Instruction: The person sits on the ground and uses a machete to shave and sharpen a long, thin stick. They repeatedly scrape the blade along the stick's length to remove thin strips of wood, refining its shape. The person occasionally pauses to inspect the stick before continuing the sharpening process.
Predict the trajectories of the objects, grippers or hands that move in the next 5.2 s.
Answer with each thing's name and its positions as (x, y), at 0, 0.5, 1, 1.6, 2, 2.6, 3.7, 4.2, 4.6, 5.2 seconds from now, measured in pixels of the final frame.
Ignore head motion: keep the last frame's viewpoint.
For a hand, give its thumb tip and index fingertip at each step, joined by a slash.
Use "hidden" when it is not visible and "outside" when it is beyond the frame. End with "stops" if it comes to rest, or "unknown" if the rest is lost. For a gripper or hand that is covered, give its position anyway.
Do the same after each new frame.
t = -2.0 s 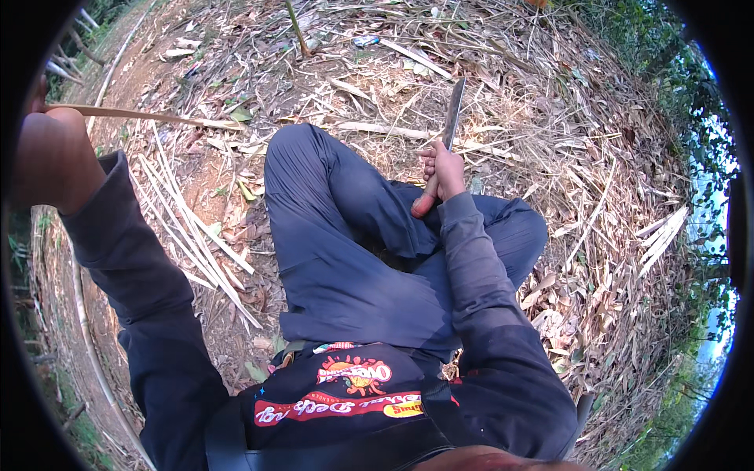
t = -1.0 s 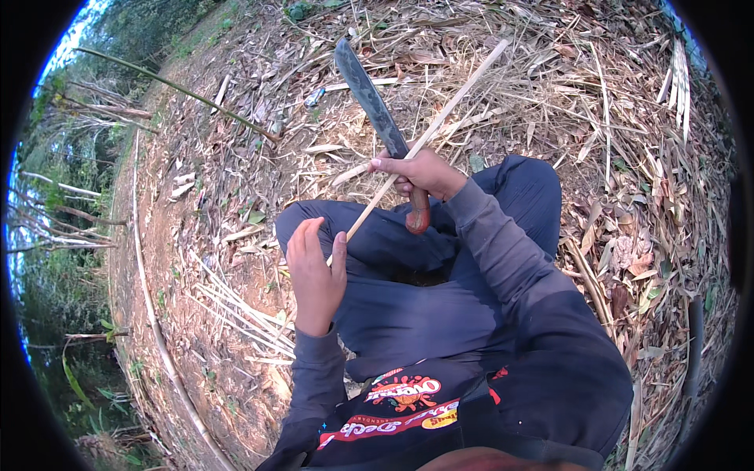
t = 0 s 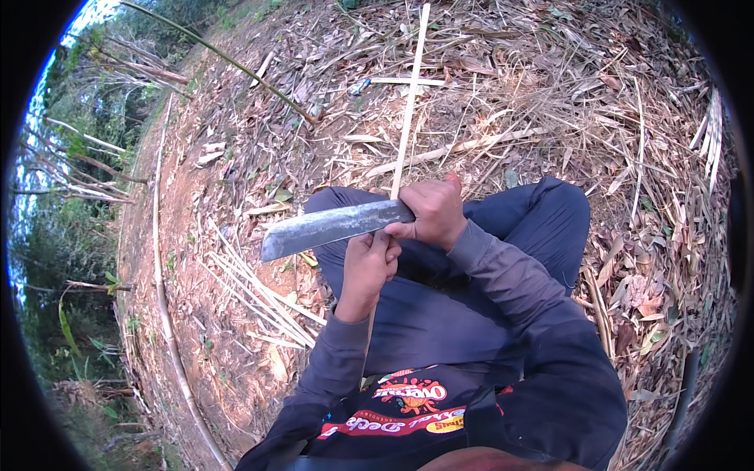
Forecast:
machete with wooden handle: (371, 217) (376, 194) (396, 129) (367, 255) (385, 222) (488, 92) (374, 241) (417, 165) (406, 133) (422, 122)
long thin bamboo stick: (395, 194) (389, 204) (399, 217) (376, 209) (384, 192) (396, 215) (397, 181) (387, 197) (375, 208) (383, 211)
left hand: (385, 225)/(393, 236) (378, 234)/(387, 247) (382, 256)/(388, 271) (369, 249)/(375, 250) (373, 242)/(379, 259) (356, 285)/(361, 301) (382, 237)/(389, 258) (369, 246)/(377, 266) (356, 277)/(363, 296) (369, 266)/(376, 283)
right hand: (383, 225)/(411, 202) (394, 196)/(420, 186) (412, 171)/(430, 172) (382, 259)/(406, 223) (408, 208)/(434, 180) (482, 113)/(489, 137) (389, 251)/(415, 207) (427, 174)/(460, 159) (422, 156)/(444, 167) (431, 152)/(451, 163)

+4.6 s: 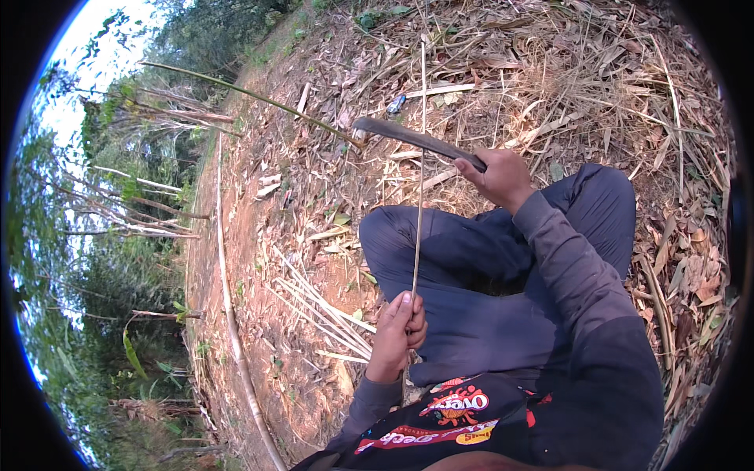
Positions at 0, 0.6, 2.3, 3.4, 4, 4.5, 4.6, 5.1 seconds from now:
machete with wooden handle: (439, 146) (453, 132) (405, 257) (431, 155) (473, 152) (518, 117) (522, 121) (475, 123)
long thin bamboo stick: (419, 224) (427, 225) (419, 211) (232, 190) (326, 268) (425, 233) (431, 227) (433, 240)
left hand: (407, 291)/(415, 309) (419, 280)/(427, 295) (415, 250)/(426, 264) (248, 200)/(246, 190) (383, 224)/(386, 207) (409, 275)/(392, 257) (413, 279)/(404, 269) (422, 262)/(434, 264)
right hand: (457, 167)/(483, 173) (466, 161)/(489, 168) (420, 258)/(444, 224) (437, 186)/(453, 194) (451, 153)/(443, 167) (489, 116)/(492, 130) (493, 114)/(493, 129) (458, 145)/(462, 159)

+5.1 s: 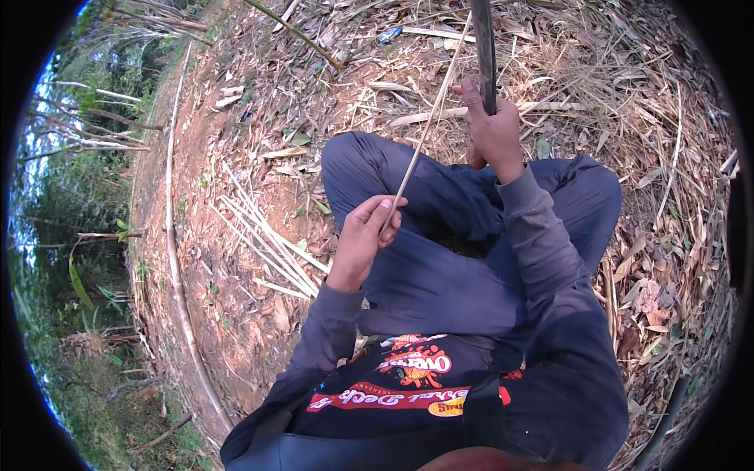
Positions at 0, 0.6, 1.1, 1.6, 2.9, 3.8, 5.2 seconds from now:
machete with wooden handle: (487, 71) (371, 187) (393, 144) (402, 130) (535, 58) (441, 55) (551, 73)
long thin bamboo stick: (406, 179) (391, 161) (397, 170) (397, 170) (420, 185) (383, 137) (434, 141)
left hand: (389, 201)/(401, 206) (382, 191)/(387, 197) (386, 201)/(398, 205) (377, 221)/(388, 229) (318, 316)/(323, 325) (340, 247)/(348, 253) (348, 273)/(353, 285)
right hand: (462, 86)/(458, 103) (389, 189)/(416, 160) (418, 140)/(450, 127) (430, 132)/(467, 120) (533, 72)/(536, 96) (459, 90)/(469, 116) (541, 77)/(522, 103)

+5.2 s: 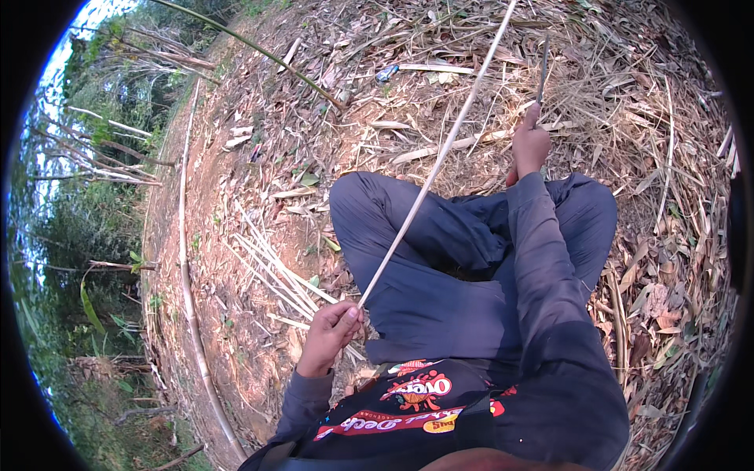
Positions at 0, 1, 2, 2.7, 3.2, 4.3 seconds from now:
machete with wooden handle: (538, 97) (420, 132) (456, 100) (555, 116) (373, 165) (351, 201)
long thin bamboo stick: (431, 177) (412, 170) (392, 177) (288, 206) (381, 145) (384, 149)
left hand: (357, 304)/(363, 315) (373, 281)/(380, 294) (315, 324)/(322, 335) (264, 353)/(270, 361) (361, 234)/(368, 242) (374, 228)/(383, 230)
right hand: (529, 102)/(515, 130) (440, 145)/(461, 145) (474, 113)/(489, 132) (541, 107)/(520, 132) (395, 181)/(411, 165) (375, 213)/(403, 195)

